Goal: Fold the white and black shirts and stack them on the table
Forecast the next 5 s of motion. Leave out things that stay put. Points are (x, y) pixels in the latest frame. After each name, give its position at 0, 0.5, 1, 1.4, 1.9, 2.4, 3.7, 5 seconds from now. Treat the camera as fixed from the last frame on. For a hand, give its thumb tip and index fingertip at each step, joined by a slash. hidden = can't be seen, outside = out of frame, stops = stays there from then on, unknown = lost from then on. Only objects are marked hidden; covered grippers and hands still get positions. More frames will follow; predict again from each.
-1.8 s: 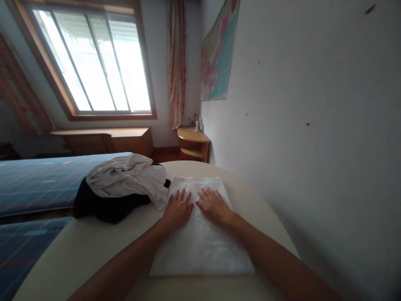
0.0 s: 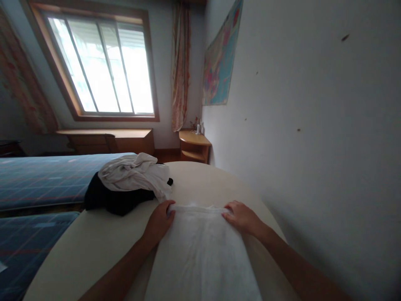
white shirt: (202, 254) (201, 252) (200, 252) (200, 252) (200, 254) (199, 244) (200, 252) (200, 257)
left hand: (172, 211)/(175, 203) (169, 207)/(171, 202) (167, 205)/(169, 200) (171, 210)/(173, 198) (175, 214)/(175, 204) (178, 193)/(180, 189) (153, 263)/(165, 259) (164, 218)/(168, 210)
right hand: (223, 213)/(224, 209) (224, 203)/(222, 204) (221, 202)/(217, 202) (210, 210)/(207, 201) (209, 214)/(210, 201) (218, 196)/(218, 192) (241, 263)/(228, 258) (234, 231)/(226, 226)

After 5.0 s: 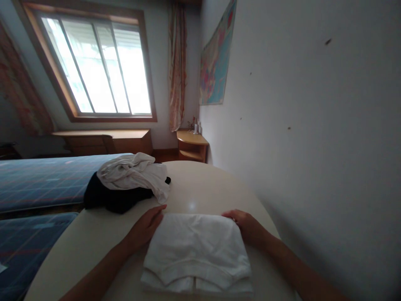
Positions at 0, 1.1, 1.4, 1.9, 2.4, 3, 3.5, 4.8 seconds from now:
white shirt: (197, 249) (199, 248) (200, 248) (199, 228) (201, 226) (197, 226) (195, 225) (192, 230)
left hand: (162, 215)/(166, 207) (164, 221)/(168, 213) (164, 220)/(168, 213) (166, 210)/(169, 206) (173, 262)/(181, 243) (166, 258)/(180, 244) (160, 246)/(174, 240) (176, 239)/(176, 213)
right hand: (229, 224)/(221, 220) (229, 219)/(222, 216) (229, 217)/(222, 217) (227, 204)/(218, 200) (235, 200)/(225, 196) (227, 238)/(213, 232) (224, 234)/(215, 231) (192, 256)/(190, 220)

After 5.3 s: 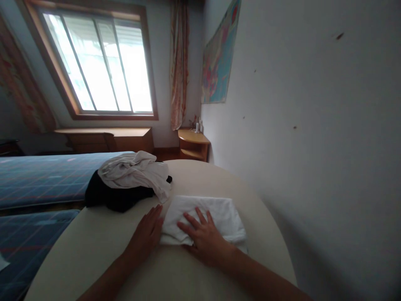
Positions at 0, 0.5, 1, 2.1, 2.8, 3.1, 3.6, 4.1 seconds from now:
white shirt: (204, 220) (227, 186) (231, 180) stops
off-white shirt: (134, 173) (134, 173) (134, 173) (134, 173) (139, 173) (140, 174) (177, 203) (190, 213)
left hand: (160, 221)/(164, 208) (166, 229)/(165, 214) (166, 229)/(166, 214) (165, 229)/(165, 214) (135, 171)/(128, 163) (132, 169)/(132, 167) (177, 203)/(181, 201) (173, 211)/(173, 197)
right hand: (182, 247)/(178, 223) (204, 186)/(209, 178) (208, 176)/(216, 171) (207, 191)/(210, 184) (204, 204)/(207, 194) (204, 203)/(207, 193) (203, 204)/(201, 188) (211, 206)/(208, 207)

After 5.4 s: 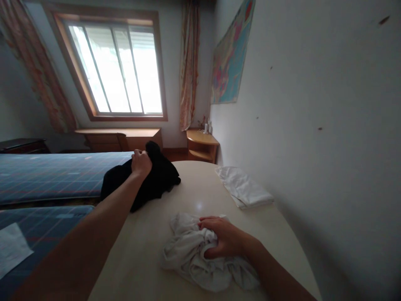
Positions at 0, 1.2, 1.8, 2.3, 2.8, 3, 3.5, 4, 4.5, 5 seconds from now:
off-white shirt: (200, 253) hidden (188, 221) (194, 218) (195, 224) (207, 246) (195, 269) (184, 263) (177, 244) (178, 248)
right hand: (206, 261)/(198, 236) (229, 195)/(224, 200) (227, 196)/(225, 199) (228, 197)/(226, 190) (235, 191)/(237, 188) (230, 195)/(230, 191) (218, 216)/(212, 201) (210, 247)/(208, 228) (224, 200)/(225, 204) (219, 214)/(218, 202)

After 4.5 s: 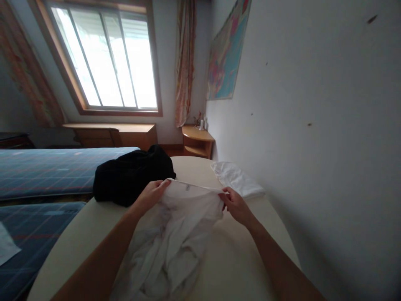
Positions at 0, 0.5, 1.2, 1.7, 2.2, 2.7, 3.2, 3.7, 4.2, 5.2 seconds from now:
off-white shirt: (172, 236) (172, 239) (176, 236) (175, 222) (177, 222) (181, 211) (183, 204) (186, 205) (195, 195) (200, 194)
right hand: (218, 192)/(219, 197) (213, 206)/(212, 195) (213, 211)/(213, 207) (235, 184)/(235, 183) (214, 224)/(211, 211) (230, 189)/(229, 188) (242, 180)/(241, 180) (225, 201)/(228, 184) (247, 180)/(248, 175) (247, 180)/(247, 177)

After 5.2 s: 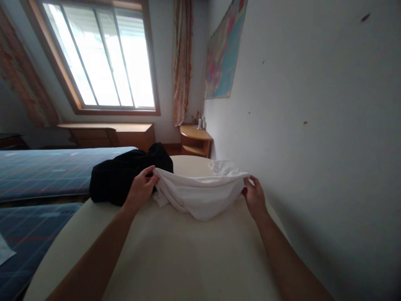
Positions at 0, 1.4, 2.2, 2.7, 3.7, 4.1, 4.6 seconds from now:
left hand: (157, 175)/(155, 167) (157, 178)/(158, 178) (165, 184)/(164, 183) (165, 185)/(162, 184) (165, 190)/(165, 178) (169, 187)/(165, 181) (163, 183)/(160, 180)
right hand: (245, 178)/(246, 175) (249, 179)/(250, 177) (241, 185)/(242, 187) (241, 181)/(244, 174) (231, 191)/(236, 176) (229, 194)/(233, 196) (245, 179)/(250, 182)

